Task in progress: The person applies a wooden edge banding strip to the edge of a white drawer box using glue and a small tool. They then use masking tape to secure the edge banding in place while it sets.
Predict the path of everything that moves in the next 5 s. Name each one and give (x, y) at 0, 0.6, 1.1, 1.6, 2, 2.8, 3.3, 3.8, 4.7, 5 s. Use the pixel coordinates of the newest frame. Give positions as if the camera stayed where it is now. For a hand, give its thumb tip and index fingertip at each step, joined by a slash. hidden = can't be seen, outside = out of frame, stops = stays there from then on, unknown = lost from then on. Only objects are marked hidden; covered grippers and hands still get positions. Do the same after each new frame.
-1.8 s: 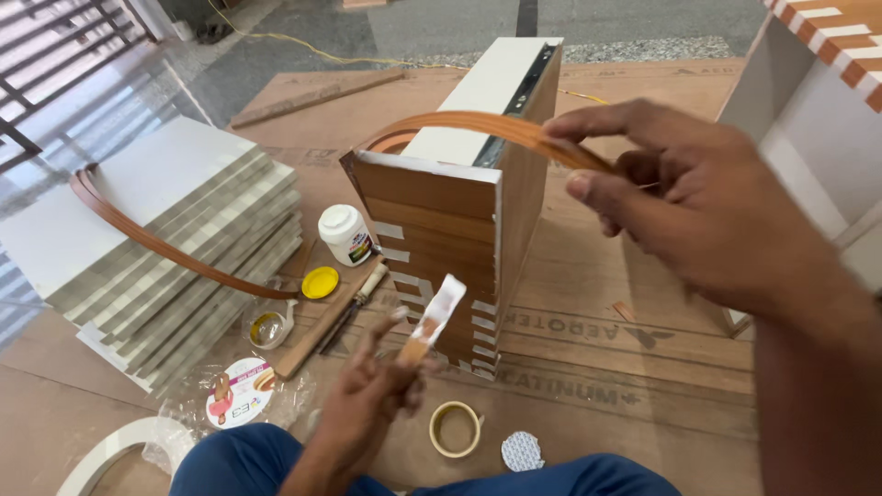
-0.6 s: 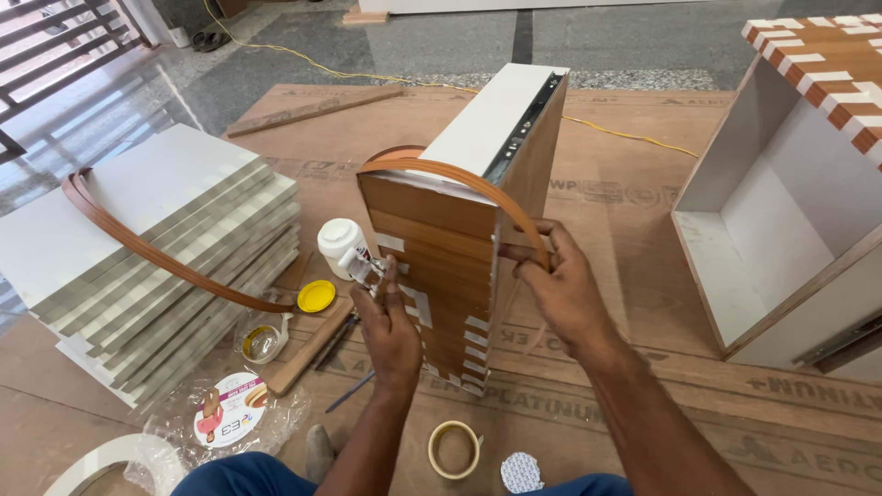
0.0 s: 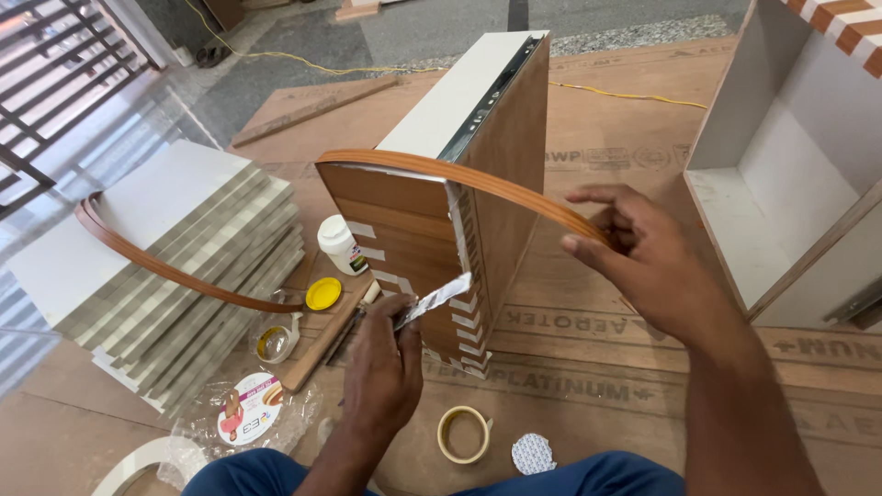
wood-grain edge banding strip: (489, 183) (557, 126) (540, 147) (534, 147) (529, 154) (528, 165) (521, 169) (522, 174) (523, 181) (521, 183)
small glue spreader: (430, 300) (459, 221) (450, 266) (439, 224) (468, 256) (457, 273) (455, 297) (465, 295) (465, 292) (457, 284)
left hand: (410, 321)/(402, 303) (426, 273)/(436, 229) (426, 330)/(438, 277) (425, 287)/(422, 236) (445, 317)/(450, 270) (448, 323)/(444, 274) (427, 350)/(441, 302) (453, 343)/(449, 295) (449, 346)/(451, 301) (425, 340)/(448, 292)
right hand: (570, 243)/(572, 203) (620, 184)/(621, 111) (603, 206)/(602, 143) (591, 210)/(586, 147) (598, 234)/(589, 179) (594, 237)/(585, 188) (588, 241)/(580, 194) (585, 246)/(577, 201) (584, 251)/(576, 204) (582, 254)/(574, 209)

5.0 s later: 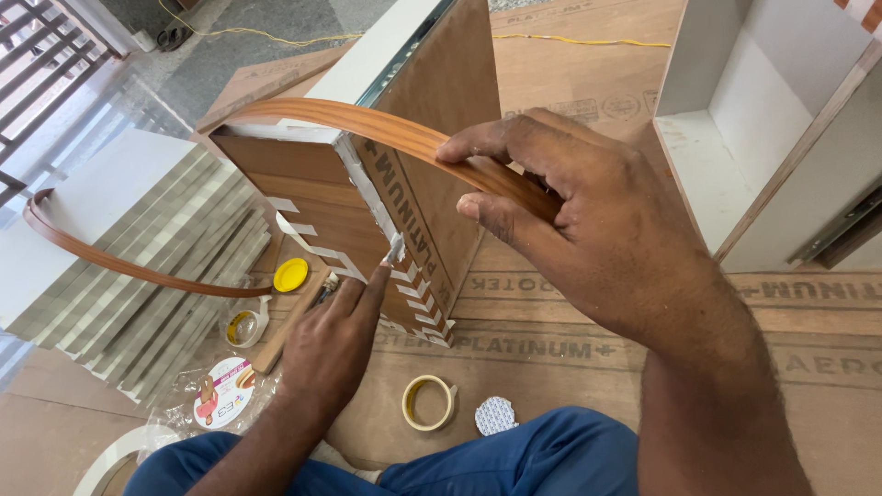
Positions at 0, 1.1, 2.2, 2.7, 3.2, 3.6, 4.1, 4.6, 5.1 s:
wood-grain edge banding strip: (386, 128) (385, 143) (385, 144) (394, 147) (396, 145) (395, 146) (390, 144) (392, 146) (391, 133)
small glue spreader: (393, 254) (400, 261) (402, 264) (402, 262) (401, 261) (395, 245) (390, 239) (404, 260) (361, 198)
left hand: (363, 314)/(381, 262) (378, 315)/(389, 270) (379, 318)/(390, 278) (372, 316)/(394, 269) (369, 314)/(392, 267) (362, 307)/(384, 261) (355, 296)/(381, 254) (367, 314)/(393, 272) (330, 248)/(344, 214)
right hand: (463, 204)/(455, 155) (462, 217)/(453, 168) (460, 224)/(452, 175) (466, 226)/(457, 175) (468, 224)/(458, 171) (469, 226)/(456, 173) (464, 224)/(453, 170) (466, 224)/(454, 170) (461, 206)/(453, 151)

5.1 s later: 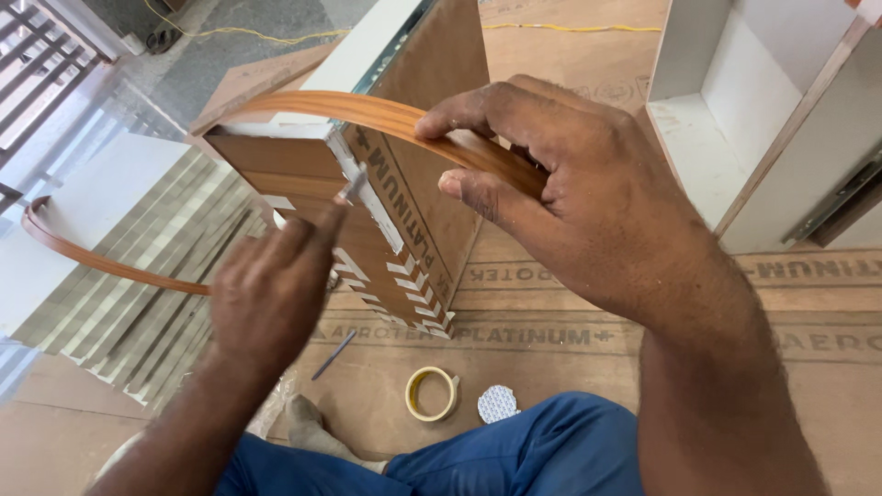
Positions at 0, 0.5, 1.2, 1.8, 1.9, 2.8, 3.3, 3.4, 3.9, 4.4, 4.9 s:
wood-grain edge banding strip: (372, 112) (349, 96) (361, 89) (291, 6) outside (273, 13) (262, 29) (261, 33) (297, 18) outside (239, 0)
small glue spreader: (351, 186) (325, 151) (313, 116) (277, 258) (257, 256) (264, 225) (347, 154) (337, 140) (289, 107) (289, 149) (281, 118)
left hand: (322, 237)/(335, 202) (309, 201)/(308, 167) (296, 181)/(307, 137) (234, 271)/(267, 272) (221, 270)/(254, 260) (272, 242)/(265, 224) (323, 216)/(334, 165) (316, 208)/(327, 153) (281, 169)/(277, 127) (265, 182)/(271, 146) (287, 135)/(298, 118)
right hand: (446, 182)/(436, 128) (422, 162)/(413, 104) (431, 159)/(421, 96) (401, 87)/(396, 27) (409, 73)/(405, 19) unknown

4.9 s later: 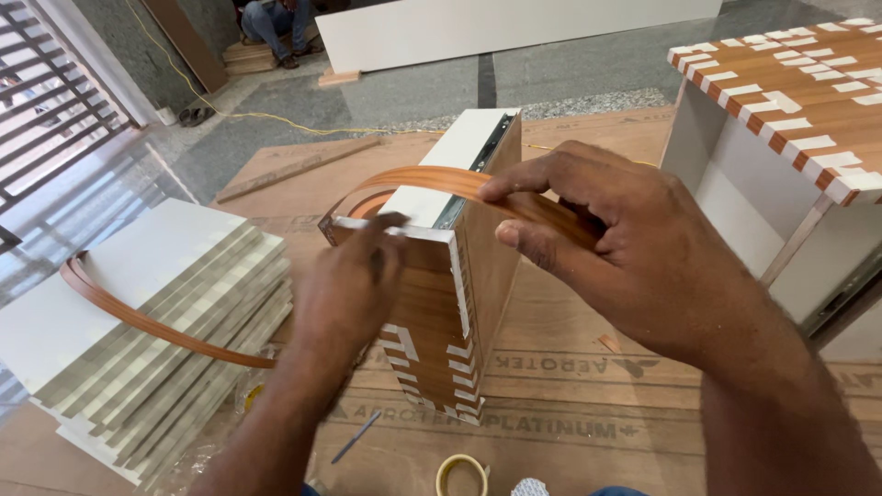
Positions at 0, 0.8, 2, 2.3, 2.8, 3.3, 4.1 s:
wood-grain edge banding strip: (455, 180) (464, 196) (464, 220) (463, 217) (467, 226) (453, 242) (423, 240)
small glue spreader: (391, 231) (451, 292) (473, 336) (464, 351) (462, 348) (345, 390) (320, 299)
left hand: (399, 247)/(400, 231) (434, 342)/(439, 306) (460, 376)/(452, 345) (456, 382)/(451, 349) (456, 383)/(447, 355) (323, 434)/(334, 388) (327, 312)/(307, 298)
right hand: (502, 233)/(488, 193) (528, 257)/(518, 214) (534, 287)/(523, 245) (537, 285)/(529, 246) (538, 294)/(531, 253) (550, 329)/(542, 278) (653, 441)/(686, 403)

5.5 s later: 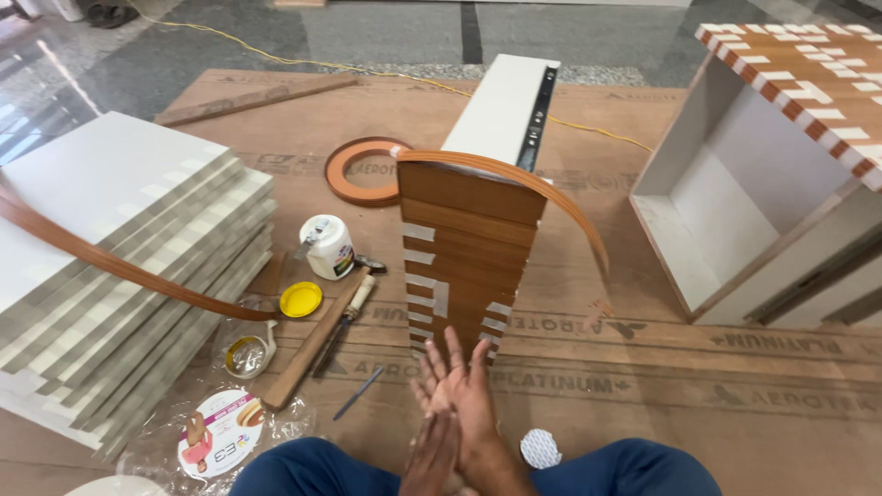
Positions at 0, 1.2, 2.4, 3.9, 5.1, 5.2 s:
wood-grain edge banding strip: (517, 174) (517, 174) (485, 163) (503, 181) (519, 192) (520, 194)
left hand: (465, 463)/(451, 410) (362, 394)/(349, 364) (394, 166)/(400, 161) (410, 204)/(404, 145) (505, 191)/(510, 185) (505, 191)/(508, 184)
right hand: (492, 347)/(448, 331) (452, 316)/(424, 302) (499, 169)/(497, 158) (524, 195)/(518, 183) (528, 205)/(527, 191) (531, 207)/(528, 192)

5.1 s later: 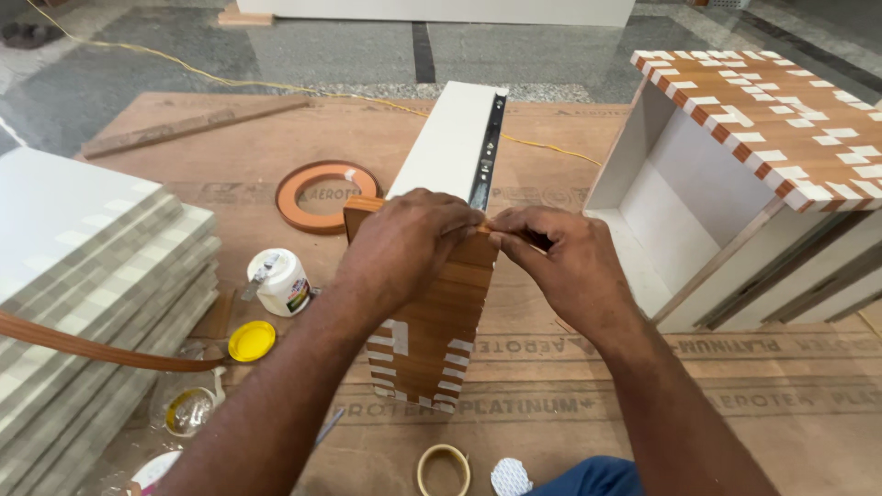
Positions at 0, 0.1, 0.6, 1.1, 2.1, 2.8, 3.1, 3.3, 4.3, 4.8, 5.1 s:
wood-grain edge banding strip: (485, 227) (486, 229) (502, 227) (496, 227) (505, 225) (491, 195) (462, 159) (480, 214) (514, 200) (520, 211) (524, 214)
left hand: (471, 229)/(475, 221) (471, 230)/(474, 220) (469, 232)/(486, 220) (466, 233)/(482, 226) (474, 238)/(485, 225) (525, 219)/(458, 178) (477, 160)/(456, 174) (479, 150)/(463, 167) (358, 201)/(363, 185) (366, 201)/(370, 174) (366, 210)/(363, 178)
right hand: (496, 243)/(493, 227) (499, 244)/(495, 227) (520, 252)/(514, 227) (513, 250)/(509, 230) (493, 258)/(506, 233) (518, 268)/(522, 240) (484, 248)/(488, 220) (467, 243)/(471, 218) (537, 258)/(540, 238) (523, 279)/(528, 257) (541, 285)/(550, 254)

